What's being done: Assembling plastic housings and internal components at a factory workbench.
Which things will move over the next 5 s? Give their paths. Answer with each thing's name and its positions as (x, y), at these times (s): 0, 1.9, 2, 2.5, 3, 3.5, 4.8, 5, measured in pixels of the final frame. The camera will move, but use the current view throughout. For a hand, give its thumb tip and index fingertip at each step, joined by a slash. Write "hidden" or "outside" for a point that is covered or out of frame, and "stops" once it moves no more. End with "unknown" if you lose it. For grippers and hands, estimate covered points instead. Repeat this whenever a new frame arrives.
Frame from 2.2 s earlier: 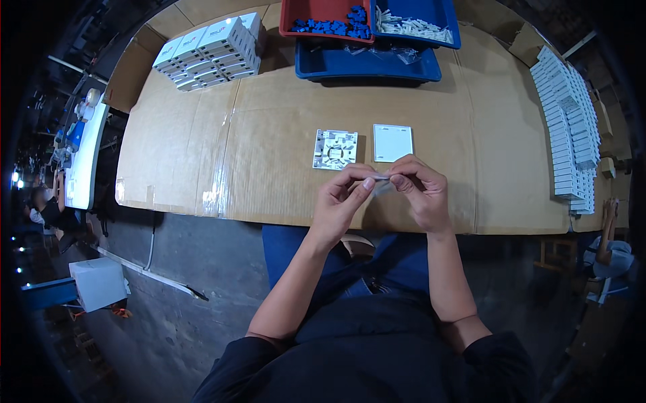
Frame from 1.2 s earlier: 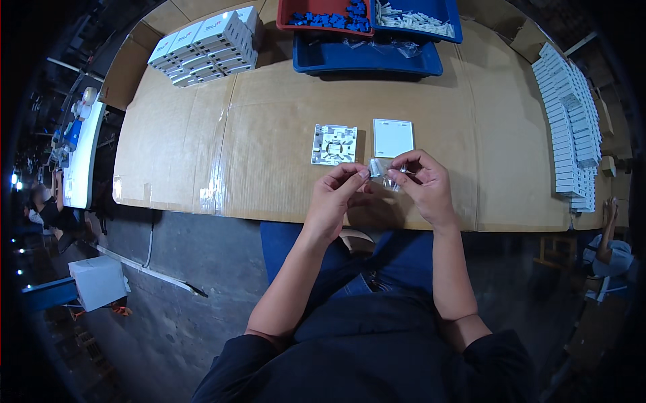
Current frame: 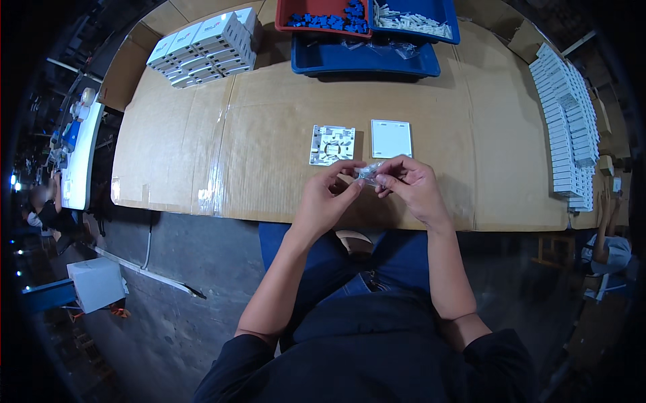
small clear bag of screws: (367, 176) (330, 149) (330, 150) (334, 162) (343, 161) stops
white square housing base: (332, 145) (330, 146) (329, 146) (334, 157) (338, 156) (334, 157) (351, 159) (348, 162)
small blue connector: hidden hidden hidden hidden hidden hidden (388, 130) (369, 141)
left hand: (359, 182)/(361, 167) (316, 169)/(317, 152) (315, 171)/(317, 153) (323, 185)/(324, 159) (333, 183)/(318, 133) (332, 183)/(318, 135) (347, 183)/(323, 136) (346, 185)/(324, 139)
right hand: (382, 178)/(379, 164) (346, 155)/(349, 149) (346, 156)/(348, 150) (353, 153)/(355, 152) (354, 6)/(361, 2) (346, 12)/(356, 9) (393, 116)/(381, 111) (372, 139)/(362, 130)

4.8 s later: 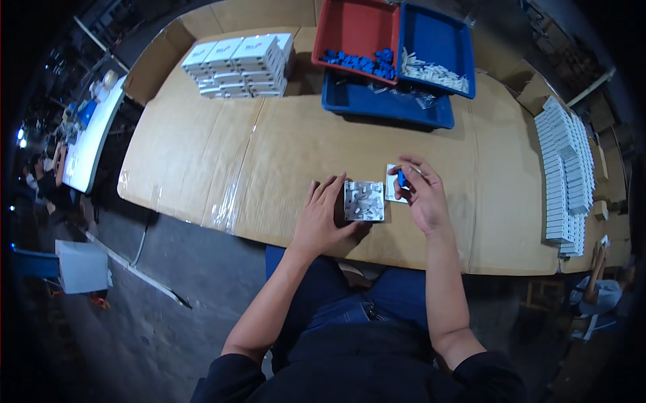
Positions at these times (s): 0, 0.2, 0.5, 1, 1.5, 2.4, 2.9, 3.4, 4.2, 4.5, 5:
small clear bag of screws: (364, 203) (364, 203) (364, 203) (364, 203) (364, 203) (347, 202) (354, 217) (375, 226) (377, 229) (379, 228) hidden
white square housing base: (364, 200) (362, 203) (361, 202) (355, 202) (352, 202) (346, 201) (355, 217) (377, 225) (379, 230) stops
white square cover with logo: (396, 184) (396, 184) (396, 184) (396, 184) (396, 184) (419, 188) (412, 188) (388, 203) (380, 220) (380, 221) (383, 228)
small blue connector: (402, 178) (382, 186) (371, 182) (348, 188) (348, 190) (351, 188) (373, 228) (395, 235) (398, 238) (400, 237) hidden
right hand: (408, 166)/(398, 160) (386, 184)/(377, 174) (372, 192)/(371, 170) (353, 197)/(351, 182) (354, 199)/(351, 186) (432, 185)/(430, 184) (409, 203)/(412, 174) (403, 196)/(377, 187) (386, 215)/(369, 208) (384, 211)/(368, 205) (386, 230)/(374, 209)

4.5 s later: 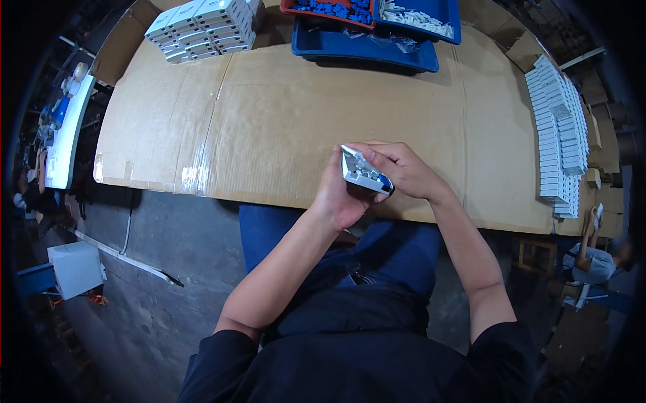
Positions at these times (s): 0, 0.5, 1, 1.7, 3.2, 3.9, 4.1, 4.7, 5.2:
white square housing base: (364, 175) (360, 177) (359, 156) (374, 152) (366, 153) (567, 211) (584, 209) (581, 180) hidden
white square cover with logo: (361, 159) (365, 167) (364, 162) (376, 158) (371, 149) (569, 211) (585, 209) (582, 180) hidden
left hand: (336, 148)/(372, 149) (341, 145)/(374, 149) (355, 157)/(363, 150) (344, 163)/(323, 131) (363, 169)/(356, 148) (419, 201)/(424, 171) (417, 200)/(422, 172) unknown
right hand: (366, 151)/(348, 148) (369, 172)/(355, 151) (377, 170)/(377, 154) (375, 178)/(384, 150) (378, 180)/(392, 151) (574, 204)/(574, 207) (583, 199)/(584, 210) (583, 172)/(583, 180) (589, 196)/(591, 194)

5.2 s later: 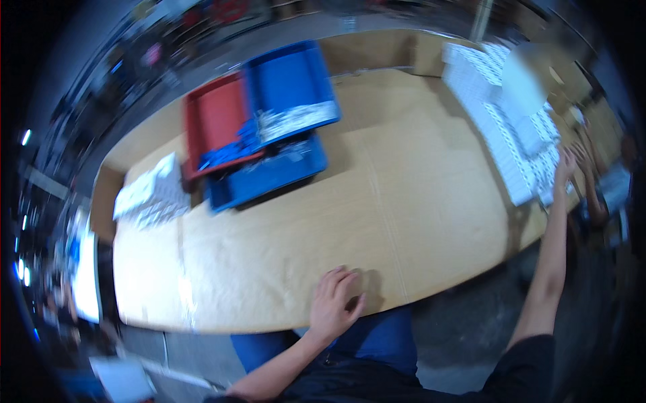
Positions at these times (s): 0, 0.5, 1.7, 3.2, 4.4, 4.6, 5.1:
closed white plastic housing: (168, 165) (168, 165) (168, 161) (268, 288) (280, 295) stops
left hand: (364, 296)/(357, 276) (342, 292)/(337, 276) (210, 295)/(195, 280) (268, 289)/(263, 262) (274, 288)/(298, 287) stops
right hand: (566, 152)/(568, 146) (440, 216)/(436, 208) (168, 167)/(182, 159) (288, 287)/(292, 268) (278, 316)/(275, 279) stops

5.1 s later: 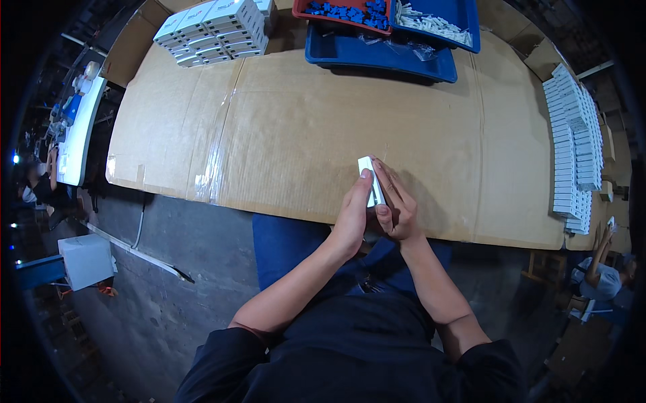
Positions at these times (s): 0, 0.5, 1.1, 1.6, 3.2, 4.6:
closed white plastic housing: (370, 182) (362, 171) (358, 173) (356, 169) (354, 195) (370, 195)
left hand: (361, 173)/(380, 182) (365, 169)/(346, 137) (359, 181)/(348, 147) (357, 181)/(346, 145) (351, 214)/(348, 164) (350, 171)/(388, 179)
right hand: (375, 205)/(375, 162) (367, 195)/(370, 163) (370, 197)/(365, 170) (372, 194)/(365, 168) (370, 197)/(350, 209) (377, 231)/(377, 168)

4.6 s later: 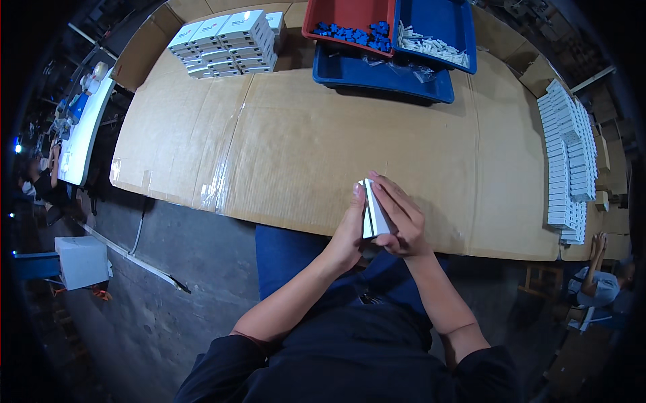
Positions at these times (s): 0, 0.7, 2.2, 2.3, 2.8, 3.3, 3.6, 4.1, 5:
closed white plastic housing: (372, 209) (356, 191) (368, 187) (360, 190) (353, 188) (356, 198) (354, 198) (368, 213) (360, 212)
left hand: (354, 185)/(389, 194) (341, 180)/(365, 176) (375, 208)/(351, 154) (362, 192)/(351, 155) (337, 192)/(350, 157) (344, 207)/(358, 167) (340, 205)/(354, 166) (358, 228)/(359, 163) (371, 238)/(354, 177)
right hand: (379, 241)/(380, 183) (371, 216)/(371, 185) (375, 201)/(373, 177) (365, 209)/(370, 180) (358, 218)/(364, 187) (363, 228)/(369, 196) (364, 227)/(367, 195) (393, 198)/(368, 202) (366, 212)/(367, 189)

